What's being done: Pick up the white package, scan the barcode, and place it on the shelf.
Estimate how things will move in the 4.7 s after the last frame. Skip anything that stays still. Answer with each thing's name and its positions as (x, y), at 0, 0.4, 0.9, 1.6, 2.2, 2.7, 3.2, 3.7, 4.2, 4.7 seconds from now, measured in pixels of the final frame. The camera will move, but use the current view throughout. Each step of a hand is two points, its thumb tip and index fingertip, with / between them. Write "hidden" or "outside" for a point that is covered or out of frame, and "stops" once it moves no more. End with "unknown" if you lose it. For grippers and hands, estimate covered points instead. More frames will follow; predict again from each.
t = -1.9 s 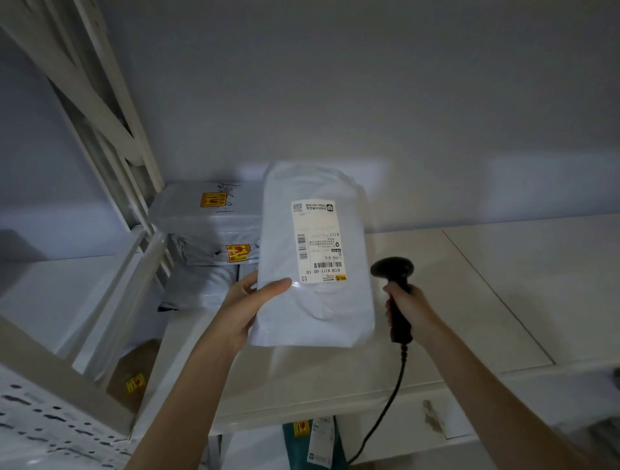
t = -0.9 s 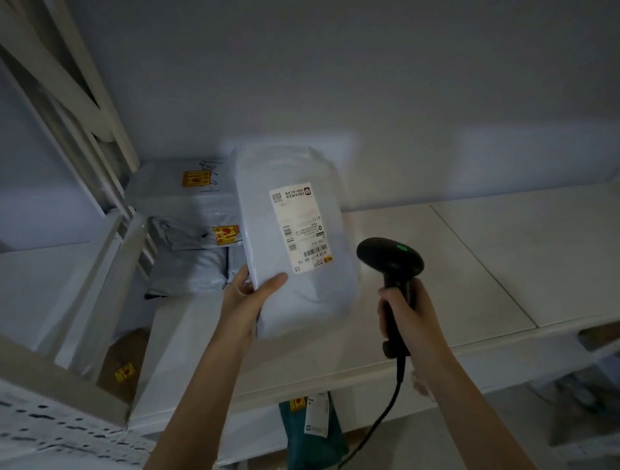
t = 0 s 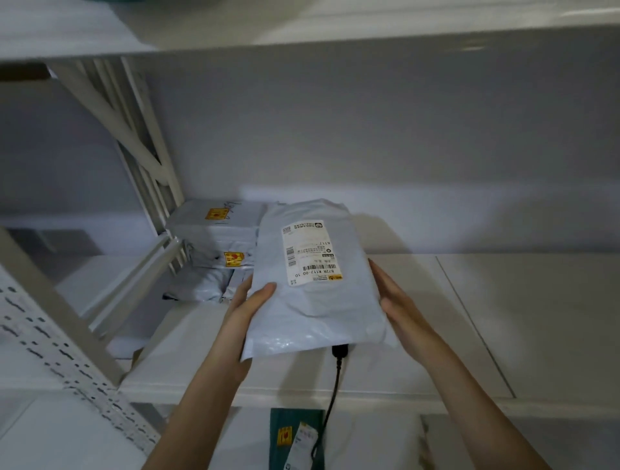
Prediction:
large flat white package: (315, 277) (379, 280) (436, 390) hidden outside outside outside stops
white package with fragile sticker: (215, 220) (215, 220) (215, 220) (215, 220) (215, 220) (215, 220) (215, 220) (215, 220) (228, 217) (232, 202)
left hand: (275, 286)/(273, 268) (324, 372)/(312, 271) outside/(311, 314) unknown
right hand: (370, 297)/(364, 260) (499, 322)/(445, 259) unknown

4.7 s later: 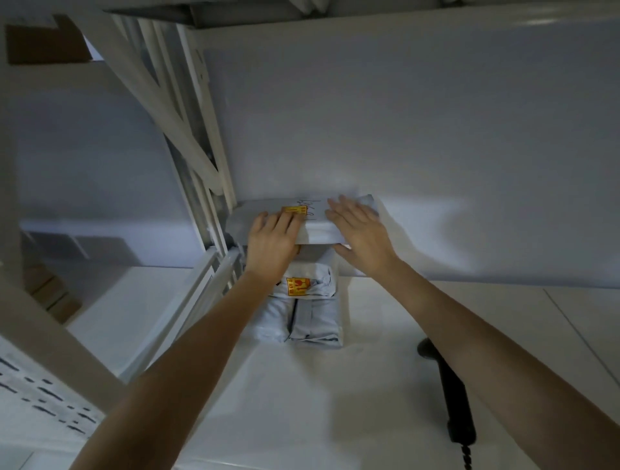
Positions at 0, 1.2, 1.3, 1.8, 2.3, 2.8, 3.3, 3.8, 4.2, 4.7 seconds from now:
black corded barcode scanner: (452, 386) (461, 377) (462, 383) (530, 363) (516, 375) (481, 356) (453, 368) (449, 358) (446, 350) (446, 350)
white package with fragile sticker: (302, 220) (413, 282) (411, 284) (405, 287) (406, 291) (392, 302) (394, 354) (514, 445) hidden hidden
left hand: (289, 239)/(295, 219) (385, 313)/(380, 305) (384, 316)/(379, 308) (384, 322)/(374, 309) (391, 330)/(379, 321) (373, 337)/(364, 328) (376, 377)/(367, 376) outside/(440, 413) unknown
right hand: (336, 245)/(333, 208) (436, 369)/(457, 372) (426, 368)/(440, 379) (462, 341)/(471, 353) (450, 353)/(460, 360) (453, 336)/(461, 341) (443, 338)/(462, 344) outside/(547, 417) unknown

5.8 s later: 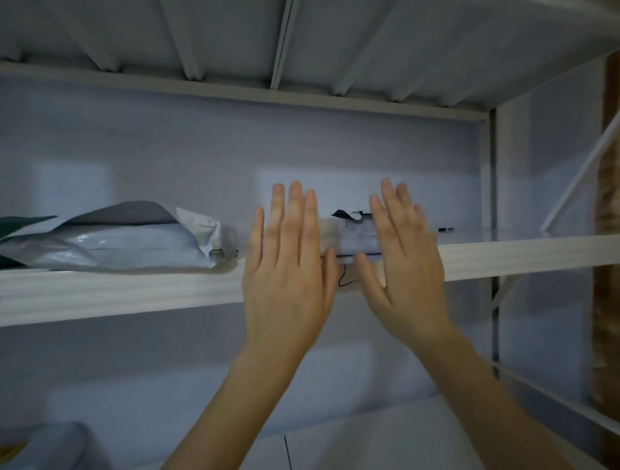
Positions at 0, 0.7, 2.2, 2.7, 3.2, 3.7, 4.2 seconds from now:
white package with fragile sticker: (347, 235) (324, 227) hidden hidden hidden hidden hidden
boxy white package marked 2-4-6: (39, 449) (39, 449) outside outside outside outside outside
left hand: (324, 241)/(299, 195) (229, 420)/(229, 377) outside outside outside outside outside
right hand: (356, 241)/(379, 189) (246, 410)/(236, 373) outside outside outside/(25, 451) outside/(24, 468) outside/(123, 449)

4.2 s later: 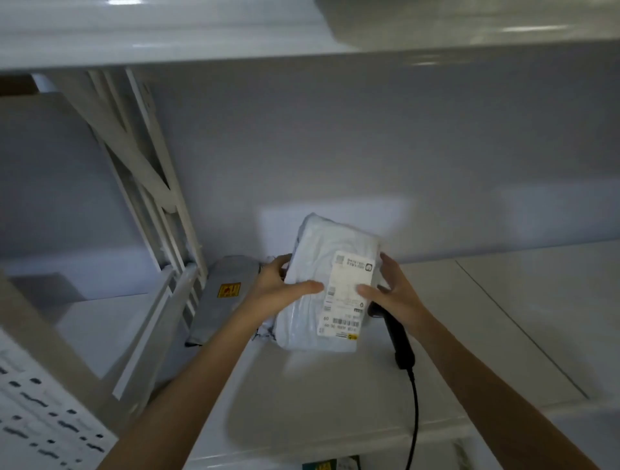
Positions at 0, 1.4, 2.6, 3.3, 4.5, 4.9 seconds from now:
black corded barcode scanner: (395, 331) (392, 328) (416, 325) (397, 303) hidden hidden
boxy white package marked 2-4-6: (327, 285) (318, 277) (324, 260) (306, 273) (380, 312) (561, 371)
left hand: (323, 287)/(308, 265) (309, 312)/(300, 300) (323, 294)/(311, 286) (304, 304)/(292, 297) (370, 339)/(344, 316) (560, 418)/(486, 360)
right hand: (355, 285)/(376, 254) (380, 330)/(382, 330) (396, 334)/(407, 338) (383, 296)/(389, 300) (423, 362)/(423, 294) (581, 399)/(563, 346)

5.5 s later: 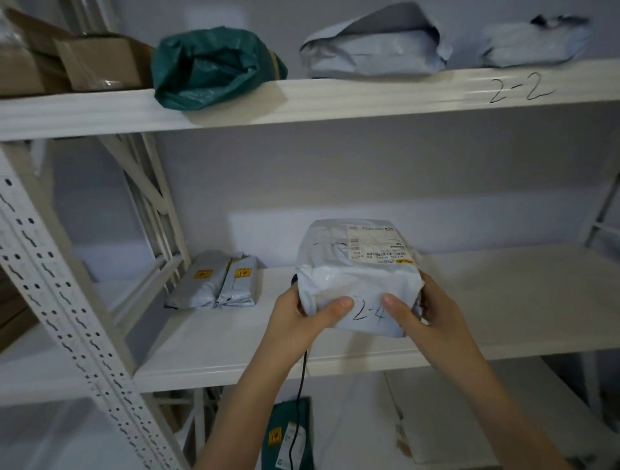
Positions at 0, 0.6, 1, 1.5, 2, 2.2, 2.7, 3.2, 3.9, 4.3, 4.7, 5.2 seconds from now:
boxy white package marked 2-4-6: (358, 276) (551, 278) outside outside outside outside outside outside hidden hidden hidden hidden
left hand: (347, 302)/(340, 275) (536, 295)/(512, 277) outside outside outside outside outside (601, 136)/outside (305, 335)/(274, 314) (280, 330)/(251, 315) (255, 298)/(230, 287) (255, 288)/(227, 286)
right hand: (383, 298)/(390, 267) outside/(616, 259) outside outside outside outside outside outside (335, 312)/(335, 310) (286, 308)/(285, 306) (256, 288)/(254, 291) (254, 287)/(250, 291)

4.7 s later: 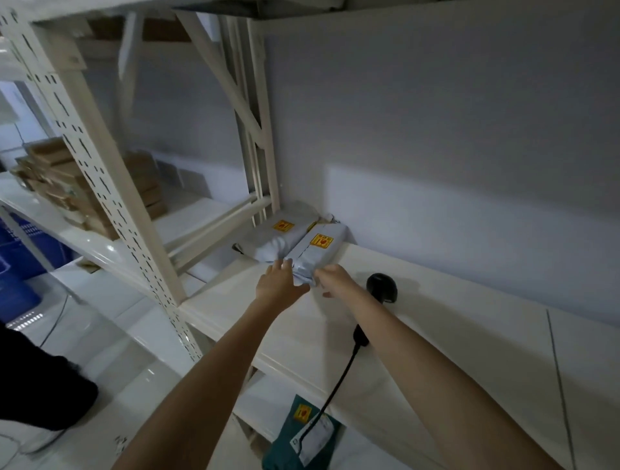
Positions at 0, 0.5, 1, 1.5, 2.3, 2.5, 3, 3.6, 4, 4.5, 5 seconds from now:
black corded barcode scanner: (376, 300) (376, 300) (376, 300) (376, 300) (377, 306) (376, 298) (344, 253) (343, 256) (372, 265) (385, 309) hidden
narrow white package with fragile sticker: (317, 250) (319, 248) (320, 245) (337, 256) (334, 262) (331, 259) (340, 253) (340, 251) (338, 256) (318, 271) (355, 281)
left hand: (309, 284)/(289, 258) (321, 268)/(294, 251) (316, 266)/(302, 248) (296, 254)/(307, 269) (311, 269)/(311, 260) (311, 269)/(309, 257) (329, 263)/(321, 253) (330, 265)/(322, 253) (327, 264)/(317, 253) (302, 265)/(294, 258) (331, 268)/(333, 269)
right hand: (315, 272)/(313, 274) (319, 266)/(313, 269) (327, 260)/(316, 262) (324, 252)/(320, 257) (360, 307)/(366, 312) (359, 294)/(360, 294) (324, 252)/(323, 257) (320, 258)/(322, 262) (352, 262)/(357, 264) (377, 295)/(375, 308) (338, 311)/(376, 267)

